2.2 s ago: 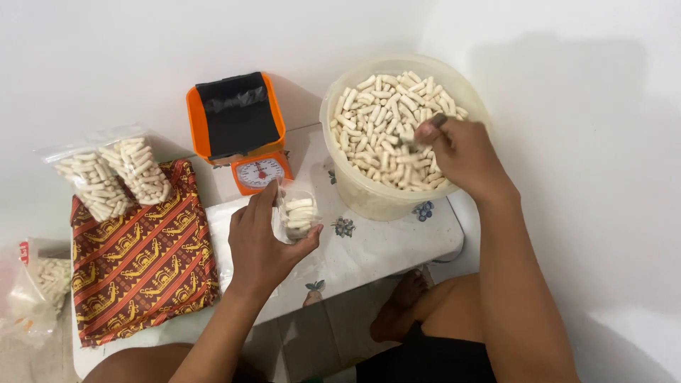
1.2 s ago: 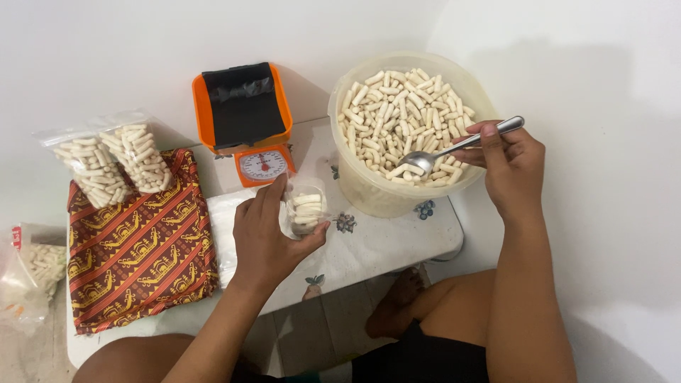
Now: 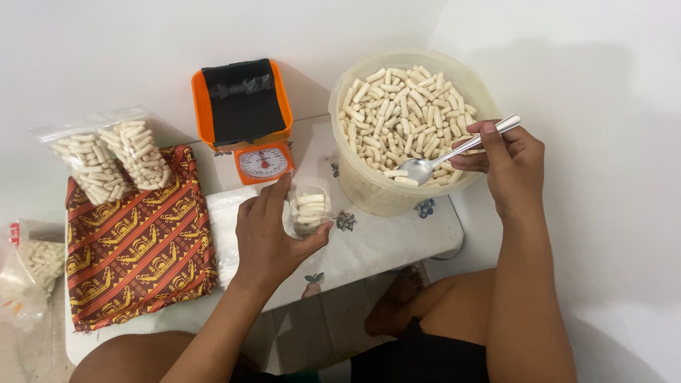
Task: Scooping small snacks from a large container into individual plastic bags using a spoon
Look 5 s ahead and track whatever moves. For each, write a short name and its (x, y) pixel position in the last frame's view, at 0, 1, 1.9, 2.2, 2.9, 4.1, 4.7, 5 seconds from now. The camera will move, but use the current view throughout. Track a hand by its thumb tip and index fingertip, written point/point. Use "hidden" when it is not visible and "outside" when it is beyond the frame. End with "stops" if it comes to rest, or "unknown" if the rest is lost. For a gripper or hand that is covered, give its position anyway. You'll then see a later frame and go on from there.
metal spoon: (459, 150) (430, 157) (440, 145) (444, 158) stops
small clear plastic bag of snacks: (310, 206) (344, 205) (291, 207) stops
left hand: (325, 226)/(288, 176) (363, 226)/(328, 173) (308, 221)/(272, 187) (308, 221)/(269, 188) (276, 221)/(273, 195) (287, 207)/(284, 193) (284, 208)/(283, 201) (282, 204)/(276, 183)
right hand: (491, 125)/(472, 132) (464, 133)/(448, 138) (459, 138)/(457, 134) (455, 154)/(460, 153) (296, 216)/(301, 194) (296, 202)/(293, 193) stops

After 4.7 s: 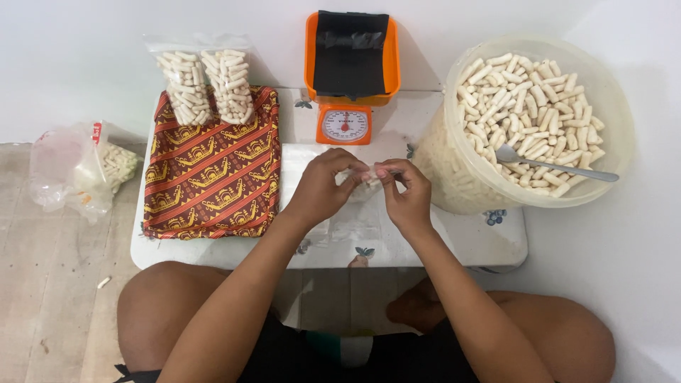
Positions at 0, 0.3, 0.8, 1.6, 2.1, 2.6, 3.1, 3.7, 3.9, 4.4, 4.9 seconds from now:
small clear plastic bag of snacks: (368, 180) (367, 177) (368, 175) (368, 179) (371, 177) (365, 176) (363, 175) (364, 174) (365, 173) (370, 167) (385, 21)
left hand: (365, 175)/(367, 168) (364, 172)/(364, 149) (365, 172)/(372, 154) (357, 166)/(363, 161) (357, 162)/(367, 161) (340, 163)/(347, 141) (343, 172)/(348, 162) (340, 173)/(346, 162) (342, 173)/(347, 162) (344, 172)/(350, 156) (356, 13)/outside
right hand: (380, 167)/(380, 169) (377, 169)/(375, 166) (377, 165)/(376, 167) (385, 166)/(377, 161) (391, 172)/(382, 161) (387, 175)/(379, 160) (387, 179)/(377, 157) (382, 183)/(375, 164) (389, 178)/(380, 156) (389, 177)/(381, 160) (416, 22)/(414, 4)

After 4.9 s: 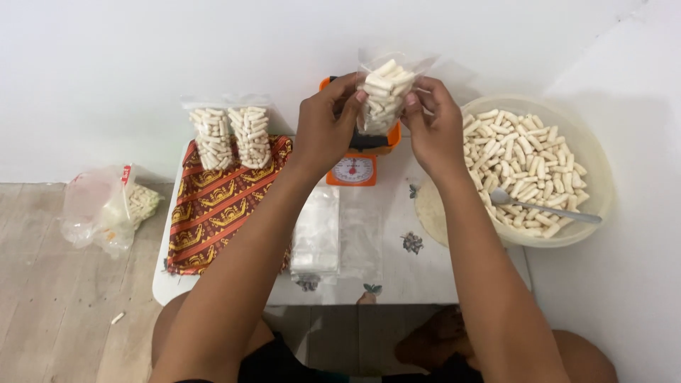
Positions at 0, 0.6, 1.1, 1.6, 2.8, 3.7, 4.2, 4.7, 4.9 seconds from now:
small clear plastic bag of snacks: (385, 94) (382, 107) (383, 107) (380, 110) (380, 110) (384, 107) (387, 182) (373, 218) (374, 217)
left hand: (362, 91)/(366, 73) (359, 116)/(364, 92) (358, 119)/(360, 82) (342, 154)/(329, 112) (334, 251)/(328, 230) (370, 108)/(373, 81) (357, 188)/(366, 179) (352, 219)/(357, 212) (352, 219)/(357, 212)
right hand: (411, 94)/(409, 80) (409, 114)/(407, 95) (412, 115)/(417, 90) (409, 149)/(436, 118) (396, 250)/(395, 232) (410, 110)/(410, 94) (417, 185)/(418, 179) (397, 219)/(396, 217) (395, 217)/(394, 216)

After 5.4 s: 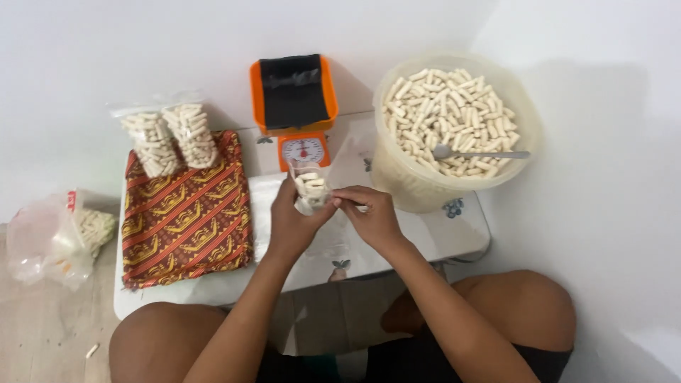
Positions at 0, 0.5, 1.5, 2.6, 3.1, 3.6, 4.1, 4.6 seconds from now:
metal spoon: (481, 154) (476, 155) (474, 148) (487, 135) (482, 141) (483, 141) (470, 137) (429, 177)
small clear plastic bag of snacks: (311, 188) (315, 171) (318, 191) (324, 194) (326, 194) (332, 193) (369, 191) (357, 187)
left hand: (341, 205)/(311, 172) (333, 196)/(312, 127) (336, 213)/(312, 155) (342, 215)/(319, 159) (343, 214)/(322, 160) (351, 215)/(327, 159) (390, 213)/(358, 158) (379, 205)/(343, 156)
right hand: (337, 196)/(330, 191) (498, 147)/(510, 129) (498, 129)/(484, 140) (517, 114)/(495, 127) (508, 116)/(492, 126) (513, 113)/(496, 125) (508, 114)/(488, 118) (455, 176)/(444, 171)

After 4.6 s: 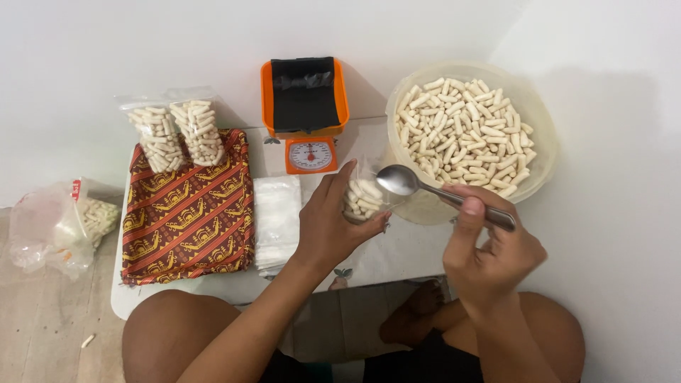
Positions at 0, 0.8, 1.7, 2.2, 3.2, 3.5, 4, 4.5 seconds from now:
metal spoon: (444, 195) (491, 164) (498, 161) (506, 157) (508, 154) (441, 173) (423, 190) (433, 198)
small clear plastic bag of snacks: (365, 197) (336, 193) (342, 196) (344, 196) (354, 200) (365, 196) (356, 193) (358, 195)
left hand: (388, 217)/(353, 163) (357, 209)/(320, 160) (363, 213)/(328, 163) (364, 214)/(330, 165) (374, 219)/(343, 166) (381, 215)/(347, 166) (374, 210)/(339, 161) (374, 215)/(346, 167)
right hand: (472, 197)/(460, 190) (528, 147)/(505, 158) (529, 142)/(506, 153) (550, 138)/(525, 147) (551, 134)/(529, 140) (480, 164)/(458, 165) (443, 199)/(433, 193) (456, 209)/(447, 204)

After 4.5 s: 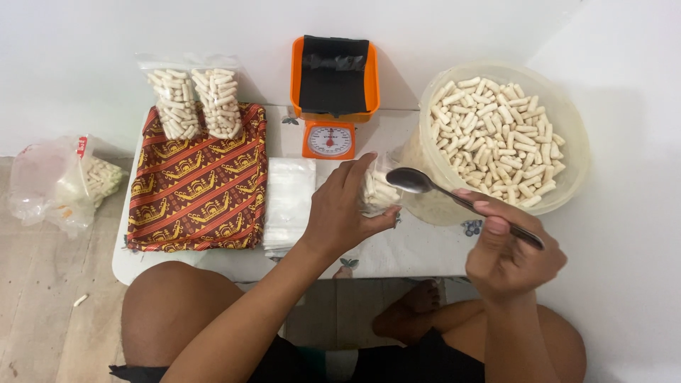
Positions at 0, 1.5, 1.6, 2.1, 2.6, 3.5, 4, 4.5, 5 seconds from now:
metal spoon: (461, 200) (531, 184) stops
small clear plastic bag of snacks: (381, 187) (340, 186) (339, 188) (348, 189) (346, 187) (348, 193) (360, 48) (358, 69) (362, 67)
left hand: (395, 210)/(374, 157) (354, 204)/(327, 165) (355, 205)/(325, 166) (342, 216)/(328, 172) (318, 189)/(326, 183) (323, 197)/(330, 188) (324, 56)/(332, 42) (331, 72)/(341, 60) (337, 80)/(341, 54)
right hand: (494, 213)/(482, 208) (554, 172)/(562, 181) (579, 166)/(588, 172) (363, 205)/(367, 203) (372, 193)/(371, 193) (364, 202)/(364, 191) (390, 60)/(390, 49) (384, 77)/(381, 72) (390, 75)/(389, 59)

